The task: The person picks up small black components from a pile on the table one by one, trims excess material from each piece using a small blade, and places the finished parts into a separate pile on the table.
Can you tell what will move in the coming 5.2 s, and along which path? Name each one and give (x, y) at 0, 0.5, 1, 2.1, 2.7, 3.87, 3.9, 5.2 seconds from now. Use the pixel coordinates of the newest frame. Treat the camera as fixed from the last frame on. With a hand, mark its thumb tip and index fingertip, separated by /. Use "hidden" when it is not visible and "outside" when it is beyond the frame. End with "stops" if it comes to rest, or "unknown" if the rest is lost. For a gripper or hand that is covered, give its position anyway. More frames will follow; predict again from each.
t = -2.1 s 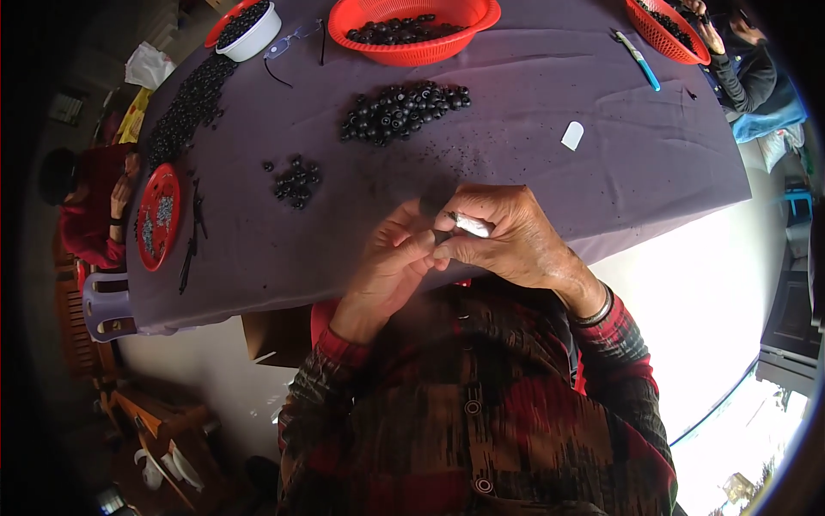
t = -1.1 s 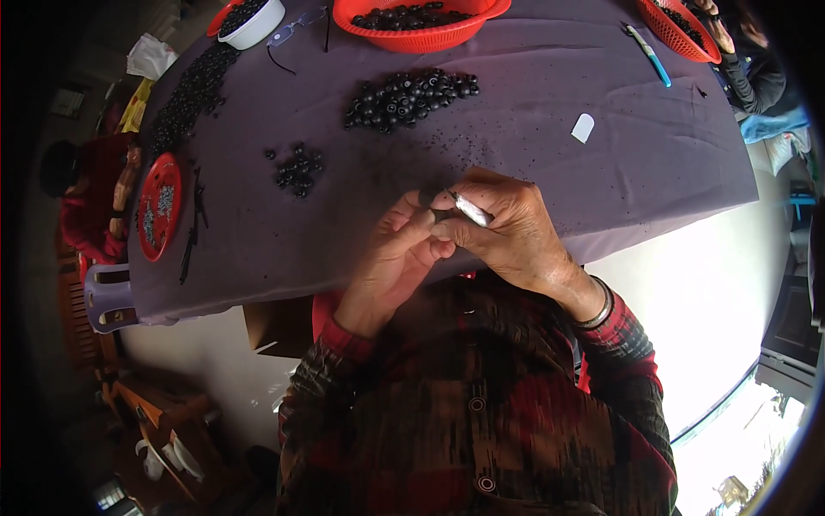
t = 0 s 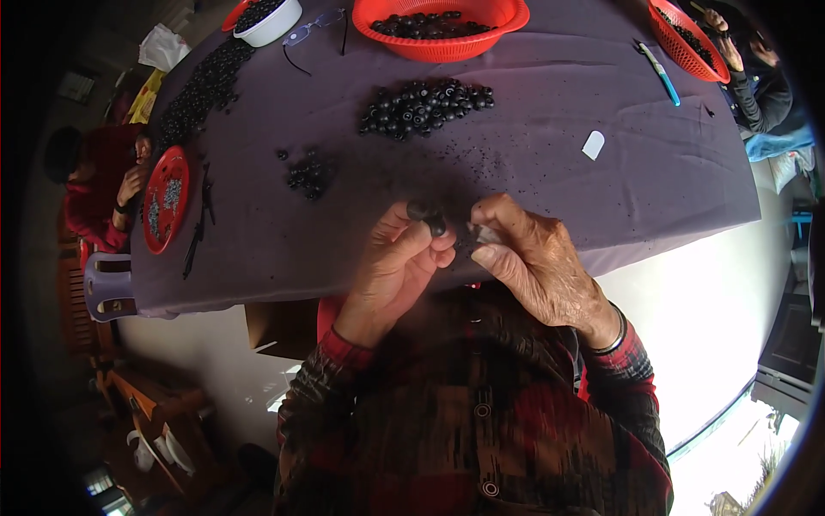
small knife with white-wrapped blue handle: (487, 235) (468, 245) (466, 243) (495, 203) (491, 201) (495, 94) (496, 94) (504, 221)
small round black component: (436, 226) (446, 233) (445, 232) (450, 223) (464, 236) (312, 183) (315, 183) hidden
left hand: (421, 222)/(421, 218) (427, 229)/(441, 223) (429, 229)/(441, 214) (441, 224)/(451, 214) (457, 232)/(467, 201) (323, 188)/(312, 179) (328, 187)/(318, 178) (451, 235)/(460, 221)
right hand: (475, 251)/(482, 222) (469, 260)/(470, 250) (472, 252)/(468, 245) (482, 221)/(477, 219) (464, 213)/(465, 225) (495, 106)/(499, 96) (498, 107)/(501, 96) (466, 240)/(461, 229)

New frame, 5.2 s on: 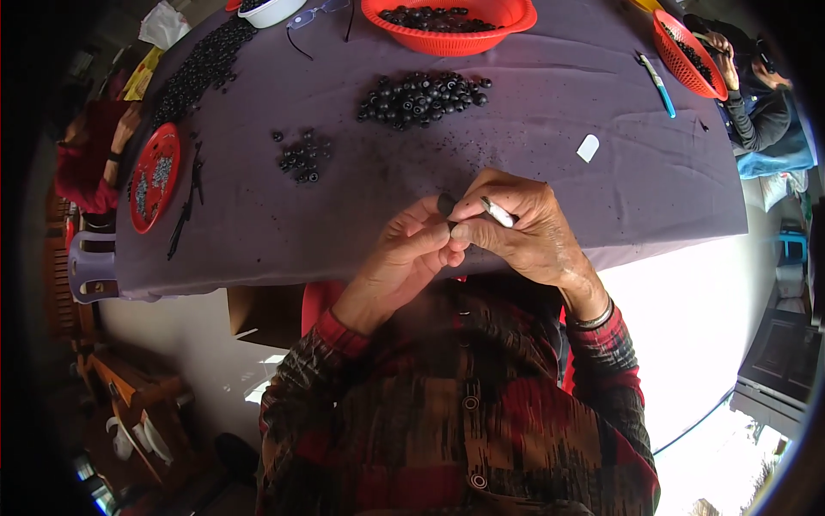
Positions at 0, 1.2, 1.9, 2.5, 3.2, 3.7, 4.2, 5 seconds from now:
small knife with white-wrapped blue handle: (499, 214) (491, 199) (491, 199) (462, 236) (462, 234) (463, 234) (492, 186) (483, 198)
left hand: (445, 225)/(455, 212) (438, 227)/(440, 201) (439, 224)/(440, 203) (426, 219)/(432, 206) (429, 222)/(436, 215) (431, 223)/(436, 216) (442, 225)/(443, 220) (441, 224)/(445, 204)
right hand: (460, 230)/(456, 220) (453, 227)/(450, 226) (455, 229)/(451, 223) (467, 243)/(463, 237) (467, 243)/(467, 241) (466, 241)/(464, 236) (484, 204)/(485, 190) (473, 208)/(477, 212)

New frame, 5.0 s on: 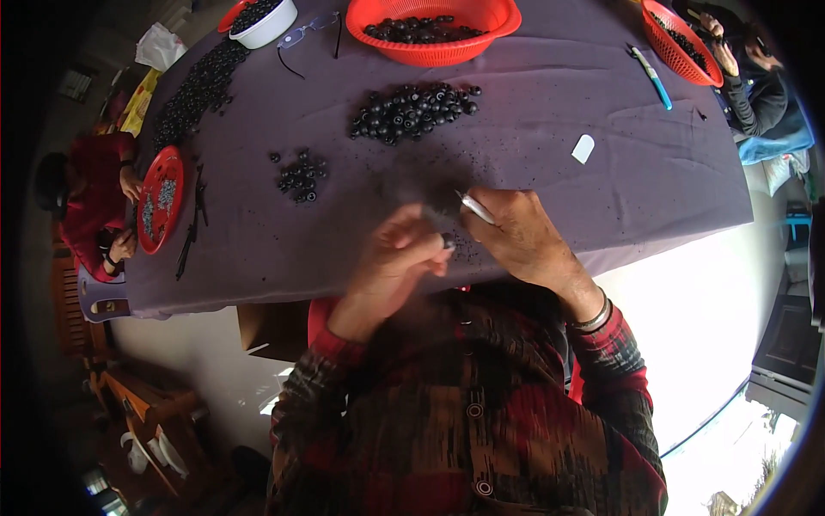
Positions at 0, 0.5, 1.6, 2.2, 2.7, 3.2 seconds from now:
small knife with white-wrapped blue handle: (477, 208) (435, 123) (480, 231) (484, 223) stops
small round black component: (446, 240) (300, 198) hidden hidden hidden hidden
left hand: (436, 238)/(439, 216) (314, 198)/(306, 190) (436, 226)/(439, 221) (436, 239)/(443, 227) (431, 233)/(443, 226) (439, 239)/(447, 232)
right hand: (467, 219)/(472, 222) (437, 136)/(439, 122) (455, 239)/(451, 218) (452, 243)/(451, 235) (449, 242)/(450, 238) (452, 248)/(456, 238)

